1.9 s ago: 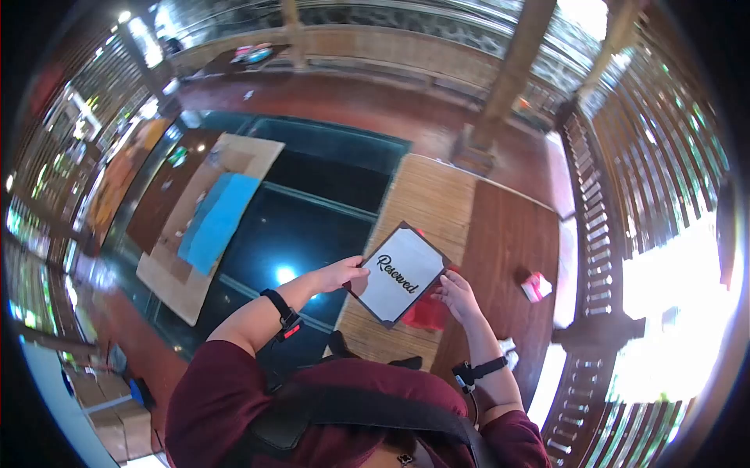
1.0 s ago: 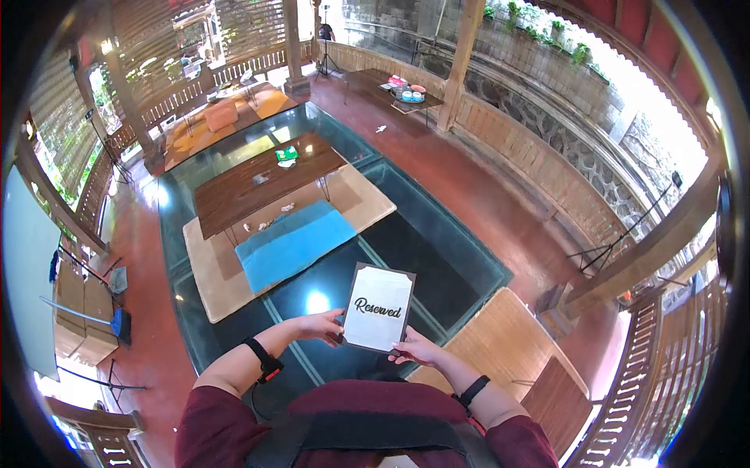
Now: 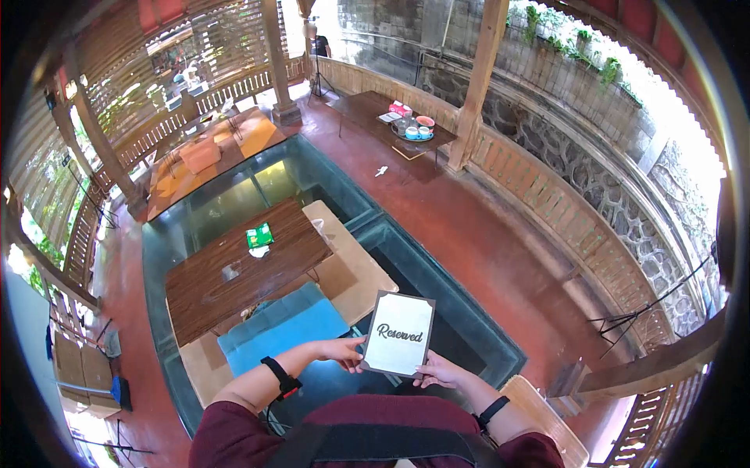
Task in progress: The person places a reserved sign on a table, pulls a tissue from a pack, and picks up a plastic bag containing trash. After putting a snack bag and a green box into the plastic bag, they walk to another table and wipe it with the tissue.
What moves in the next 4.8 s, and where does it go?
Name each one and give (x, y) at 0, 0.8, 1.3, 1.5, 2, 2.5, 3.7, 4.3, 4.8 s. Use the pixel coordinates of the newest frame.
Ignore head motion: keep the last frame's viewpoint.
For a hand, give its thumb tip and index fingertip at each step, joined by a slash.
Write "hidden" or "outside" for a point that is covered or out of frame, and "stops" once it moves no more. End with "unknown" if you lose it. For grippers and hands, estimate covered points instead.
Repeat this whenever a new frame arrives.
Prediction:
Reserved sign: (398, 335) (437, 188) (405, 129) (396, 117) (382, 94) (364, 84) (390, 110) stops
left hand: (363, 357)/(371, 336) (416, 209)/(417, 197) (385, 149)/(388, 143) (379, 136)/(381, 131) (367, 108)/(369, 105) (349, 96)/(351, 95) (375, 115)/(378, 116) stops
right hand: (416, 367)/(414, 354) (451, 214)/(447, 212) (417, 144)/(415, 145) (407, 131)/(405, 132) (391, 106)/(389, 107) (367, 94)/(367, 95) (385, 119)/(390, 121) stops

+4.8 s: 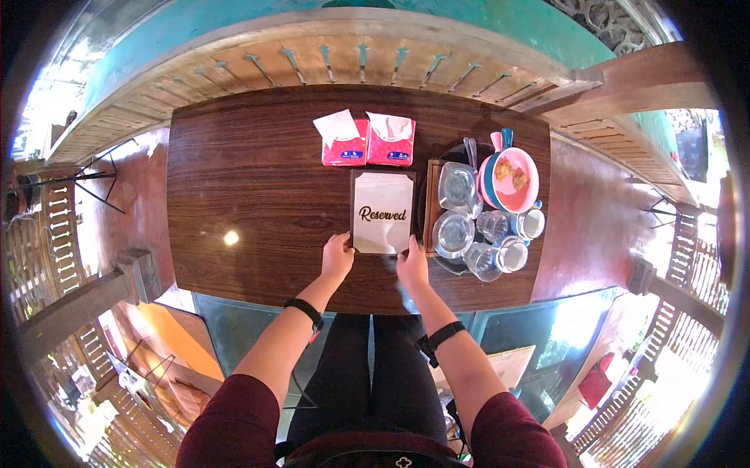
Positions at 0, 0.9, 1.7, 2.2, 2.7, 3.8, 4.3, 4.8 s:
Reserved sign: (382, 213) (399, 230) hidden hidden hidden hidden hidden hidden
left hand: (352, 249)/(348, 233) (341, 383)/(341, 376) (517, 381)/(514, 378) (599, 365)/(595, 359) (611, 379)/(610, 374) (641, 349)/(639, 345) (643, 363)/(641, 360) (650, 351)/(649, 348)
right hand: (401, 254)/(413, 234) (430, 422)/(430, 416) (462, 452)/(464, 444) (529, 438)/(528, 432) (565, 428)/(564, 424) (603, 401)/(602, 398) (616, 402)/(615, 399) (628, 393)/(627, 390)

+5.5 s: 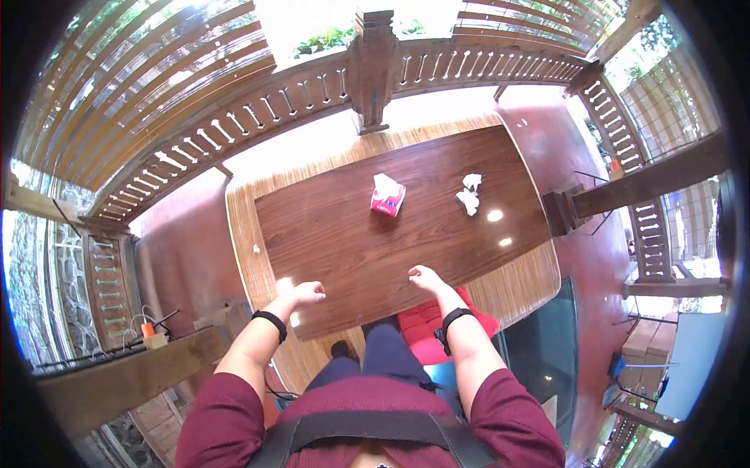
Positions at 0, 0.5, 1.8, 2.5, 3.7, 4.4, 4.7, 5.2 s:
pink tissue pack: (387, 198) (387, 197) (351, 246) (341, 259) (354, 275) (348, 274) (313, 311) (295, 410)
left hand: (325, 297)/(323, 292) (377, 203)/(373, 199) (309, 239)/(318, 224) (304, 301)/(297, 210) (320, 274)/(334, 264) (301, 276)/(294, 217) (275, 324)/(273, 280) (253, 422)/(259, 401)
right hand: (409, 278)/(410, 273) (386, 216)/(391, 208) (378, 241)/(373, 221) (371, 253)/(359, 234) (386, 272)/(379, 242) (385, 279)/(368, 252) (338, 314)/(329, 282) (287, 426)/(277, 392)

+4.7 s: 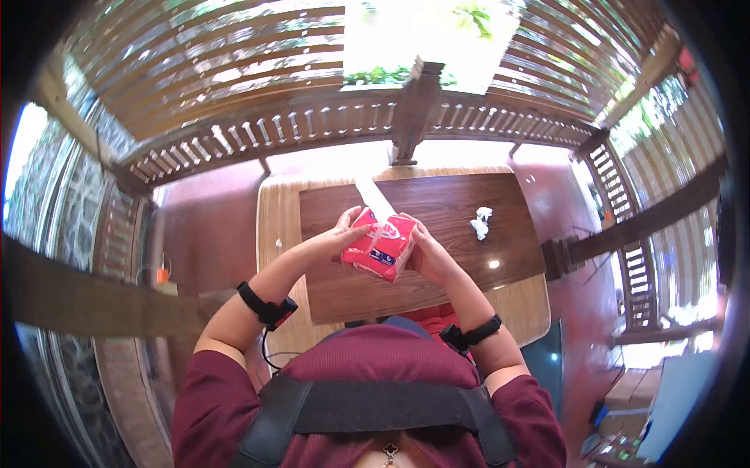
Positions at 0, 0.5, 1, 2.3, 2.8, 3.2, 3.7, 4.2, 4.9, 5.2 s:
pink tissue pack: (380, 243) (333, 349) outside outside hidden hidden hidden hidden hidden hidden
left hand: (369, 226)/(359, 210) (302, 333)/(304, 324) outside outside unknown
right hand: (415, 226)/(403, 216) (341, 334)/(330, 311) outside outside unknown

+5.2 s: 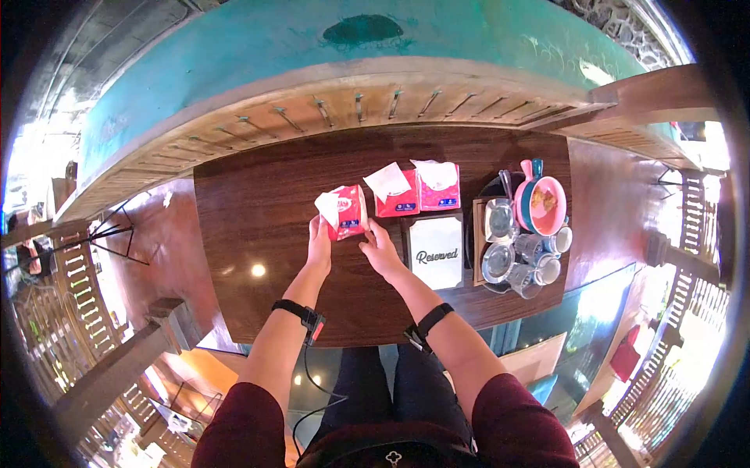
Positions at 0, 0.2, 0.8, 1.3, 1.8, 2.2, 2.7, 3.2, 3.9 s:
pink tissue pack: (345, 212) (349, 203) (352, 199) (351, 200) (351, 200) (351, 200) (351, 200) hidden hidden
left hand: (322, 216)/(324, 213) (327, 208)/(330, 205) (328, 204)/(330, 199) (338, 281)/(337, 282) (332, 396)/(334, 383) (373, 438)/(373, 428) (422, 446)/(422, 436) (489, 411)/(486, 407) (528, 427)/(527, 423)
right hand: (360, 245)/(368, 220) (361, 239)/(373, 217) (366, 230)/(377, 215) (383, 297)/(387, 282) (406, 439)/(408, 425) outside/(368, 467) outside/(374, 463) outside (511, 442)/(510, 437)

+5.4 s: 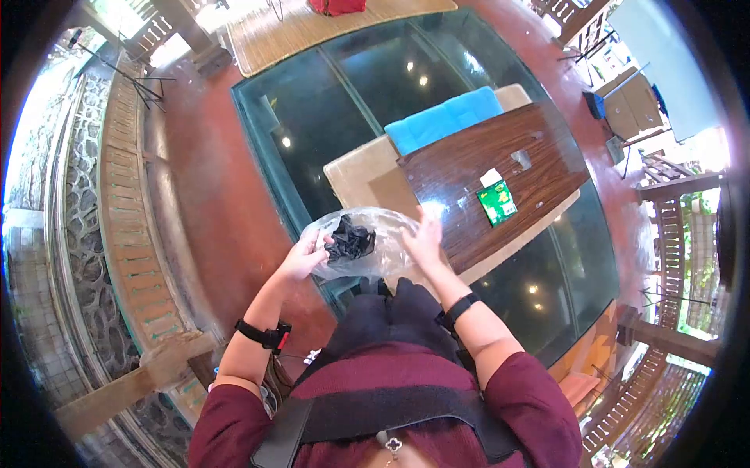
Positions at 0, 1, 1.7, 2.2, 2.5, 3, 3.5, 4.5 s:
clear plastic bag of trash: (361, 243) (421, 204) (454, 172) (469, 155) (466, 153) (467, 153) (464, 154) (460, 158)
green snack bag: (497, 202) (497, 202) (497, 202) (491, 201) (489, 202) (545, 142) (492, 121) (471, 142)
left hand: (326, 254)/(331, 240) (395, 189)/(399, 151) (456, 161)/(455, 142) (466, 146)/(462, 125) (466, 145)/(460, 126) (465, 142)/(462, 123) (461, 142)/(456, 122) (454, 142)/(449, 129)
right hand: (404, 230)/(421, 207) (500, 212)/(496, 209) (515, 173)/(517, 173) (499, 204)/(511, 193) (501, 203)/(504, 200) (549, 159)/(555, 157) (508, 137)/(508, 129) (481, 193)/(481, 186)

